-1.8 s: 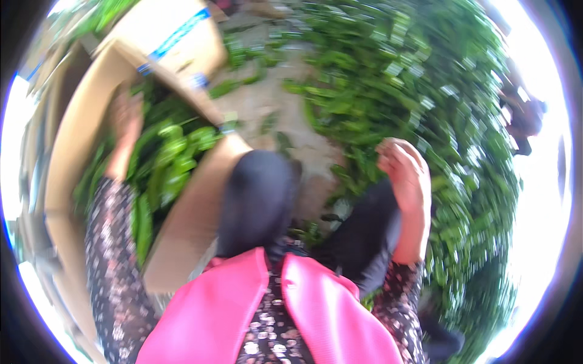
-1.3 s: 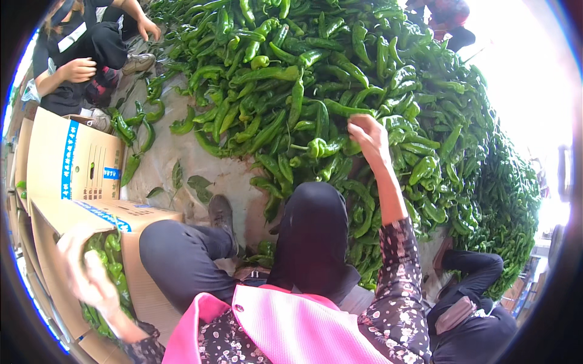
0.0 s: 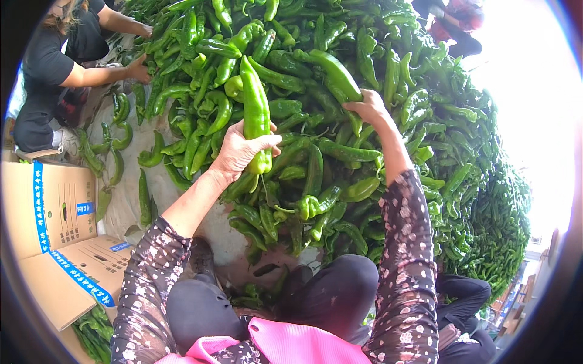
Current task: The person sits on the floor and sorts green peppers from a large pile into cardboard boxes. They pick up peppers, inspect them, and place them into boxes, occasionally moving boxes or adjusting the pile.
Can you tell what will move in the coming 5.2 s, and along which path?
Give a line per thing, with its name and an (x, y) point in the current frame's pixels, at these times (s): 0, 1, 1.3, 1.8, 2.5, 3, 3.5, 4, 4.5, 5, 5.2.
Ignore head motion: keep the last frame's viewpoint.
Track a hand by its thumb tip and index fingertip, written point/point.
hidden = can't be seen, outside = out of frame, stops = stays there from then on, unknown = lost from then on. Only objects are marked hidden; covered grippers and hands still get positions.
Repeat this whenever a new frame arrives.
bunch of green peppers: (257, 114) hidden (90, 344) (89, 320) (93, 323) stops
long green pepper: hidden (150, 254) (185, 218) (195, 213) (106, 345) (71, 315) hidden hidden hidden hidden hidden
bunch of green peppers: hidden hidden hidden hidden hidden hidden (260, 98) (263, 72) (261, 119) (176, 157) (181, 167)
right hand: (346, 102)/(351, 96) (200, 263)/(184, 213) (220, 237)/(211, 207) (228, 234)/(220, 206) (153, 353)/(145, 329) (142, 315)/(141, 293) (345, 185)/(340, 172) (280, 88)/(283, 69) (262, 132)/(271, 122) (273, 127)/(279, 108) (258, 127)/(273, 109)

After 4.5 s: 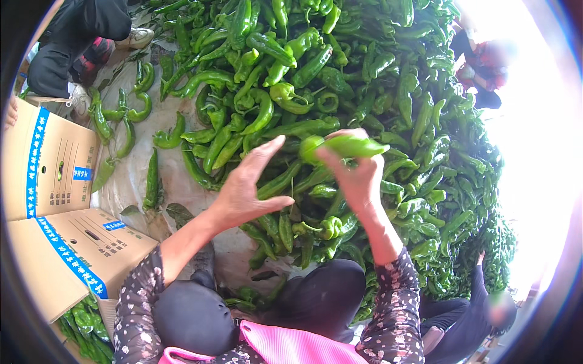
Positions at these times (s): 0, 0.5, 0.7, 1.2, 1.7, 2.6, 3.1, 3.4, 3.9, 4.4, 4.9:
bunch of green peppers: (346, 147) (224, 153) (227, 165) (232, 171) (72, 313) hidden (61, 305) (62, 304) (65, 320) stops
wide green pepper: hidden hidden (290, 153) (294, 138) (373, 181) (262, 202) (262, 210) (258, 198) (100, 358) hidden (39, 263)
left hand: (290, 197)/(284, 141) (238, 157)/(242, 159) (241, 167)/(252, 160) (229, 168)/(245, 162) (116, 333)/(96, 305) unknown
right hand: (322, 151)/(331, 143) (312, 142)/(322, 124) (310, 142)/(327, 128) (305, 157)/(316, 138) (331, 207)/(330, 185) (269, 230)/(273, 215) (268, 236)/(275, 224) (263, 224)/(268, 212) outside/(121, 355) outside/(142, 360) (180, 327)/(173, 310)

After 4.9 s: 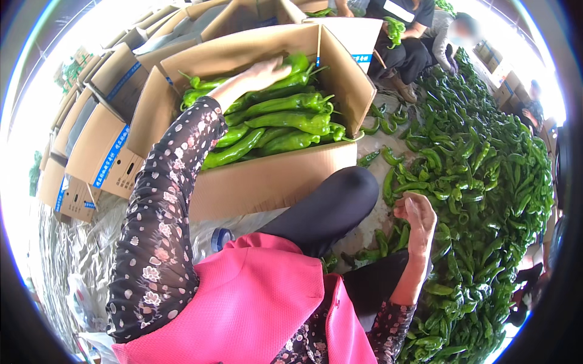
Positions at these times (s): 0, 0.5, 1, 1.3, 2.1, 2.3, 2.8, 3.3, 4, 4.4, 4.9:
cardboard box of green peppers: (260, 116) (260, 116) (261, 115) (238, 134) (253, 123) (253, 123) (254, 121) (260, 117) (253, 122) (273, 135) (253, 135)
left hand: (285, 69)/(280, 56) (281, 179)/(290, 152) (265, 187)/(265, 160) (245, 215)/(249, 191) (189, 332)/(184, 330) (174, 208)/(174, 203) (176, 146)/(176, 153) (185, 138)/(184, 140) (186, 138)/(185, 141) (138, 189)/(148, 194) (147, 219)/(154, 223)
right hand: (411, 201)/(406, 195) (424, 175)/(419, 171) (392, 237)/(392, 230) (377, 231)/(375, 231) (419, 259)/(419, 262) (428, 277)/(426, 281) (353, 170)/(352, 182) (350, 156)/(353, 165) (195, 143)/(205, 171) (217, 161)/(209, 181) (200, 166)/(187, 189)

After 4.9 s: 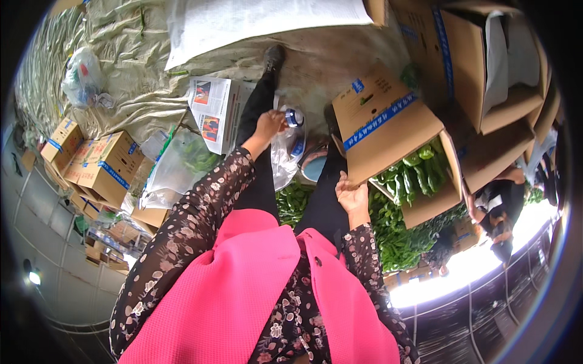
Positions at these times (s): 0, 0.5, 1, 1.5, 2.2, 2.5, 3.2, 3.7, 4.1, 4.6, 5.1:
cardboard box of green peppers: (396, 150) (395, 149) (393, 156) (396, 152) (398, 176) stops
blue tape roll: (292, 118) (292, 118) (292, 118) (292, 118) (295, 106) (292, 132) hidden hidden hidden hidden hidden
clear plastic bag with supplies: (287, 157) (287, 157) (287, 157) (287, 157) (260, 154) (267, 159) (260, 182) (227, 226) (162, 149) (112, 87) (103, 62)
newspaper sheet: (219, 114) (219, 114) (219, 114) (219, 114) (219, 114) (219, 114) (219, 114) (219, 114) (219, 114) (219, 114) (200, 82)
left hand: (283, 114)/(286, 116) (275, 114)/(275, 115) (250, 95)/(249, 96) (262, 116)/(257, 111) (296, 100)/(295, 92) (290, 125)/(286, 125) (223, 195)/(224, 190) (294, 123)/(288, 92) (234, 108)/(238, 88) (215, 96)/(225, 84) (234, 55)/(257, 51)
right hand: (362, 171)/(344, 170) (357, 174)/(353, 175) (348, 157)/(347, 157) (365, 173)/(358, 161) (262, 114)/(261, 121) (259, 159)/(253, 152) (260, 195)/(258, 190) (195, 296)/(192, 286) (115, 224)/(110, 208) (63, 147)/(61, 143) (62, 99)/(62, 96)

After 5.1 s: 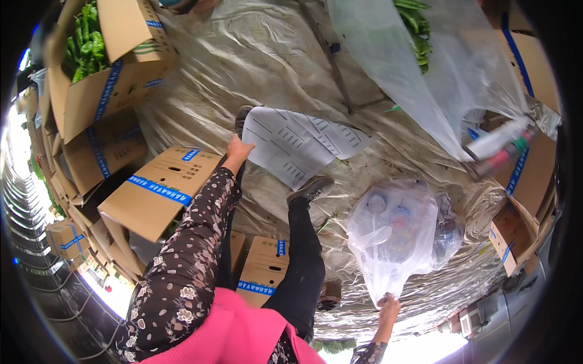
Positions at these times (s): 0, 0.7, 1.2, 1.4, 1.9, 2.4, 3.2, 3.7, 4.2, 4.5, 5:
clear plastic bag with supplies: (394, 232) (398, 232) (421, 248) stops
newspaper sheet: (301, 144) (306, 158) (394, 248) (418, 258) (456, 300) (536, 268) hidden (542, 172) (489, 156) (478, 148) (495, 153)
empty cardboard box: (524, 173) (524, 173) (524, 173) (524, 173) (524, 173) (524, 173) (524, 173) (524, 173) (524, 173) (524, 173) (507, 166)
left hand: (255, 146)/(236, 136) (266, 181)/(271, 170) (371, 288)/(372, 282) (382, 261)/(412, 216) (460, 208)/(468, 208) unknown
right hand: (389, 295)/(388, 294) (343, 273)/(368, 258) (362, 296)/(384, 284) (422, 323)/(432, 310) (467, 342)/(479, 329) (502, 302)/(513, 288) unknown

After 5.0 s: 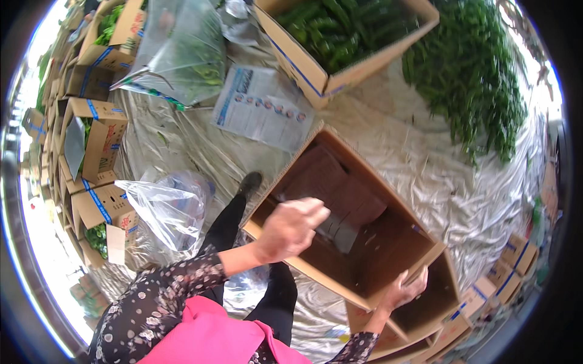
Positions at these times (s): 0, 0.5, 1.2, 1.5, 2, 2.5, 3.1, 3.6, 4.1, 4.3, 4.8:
empty cardboard box: (344, 218) (350, 219) (188, 177) (108, 172) (57, 180) (44, 195) (13, 181) (16, 125) (58, 73) (68, 71) (65, 80)
left hand: (308, 231)/(320, 206) (280, 196)/(273, 198) (112, 231)/(114, 232) (52, 230)/(58, 226) (41, 248)/(45, 247) (61, 291)/(65, 296) unknown
right hand: (402, 273)/(420, 266) (401, 272)/(415, 270) (309, 252)/(318, 253) (241, 206)/(234, 212) (120, 201)/(128, 209) (83, 158)/(87, 164) (39, 153)/(41, 157) (34, 87)/(33, 92) (73, 61)/(75, 65) (104, 45)/(106, 50) (133, 40)/(138, 43)

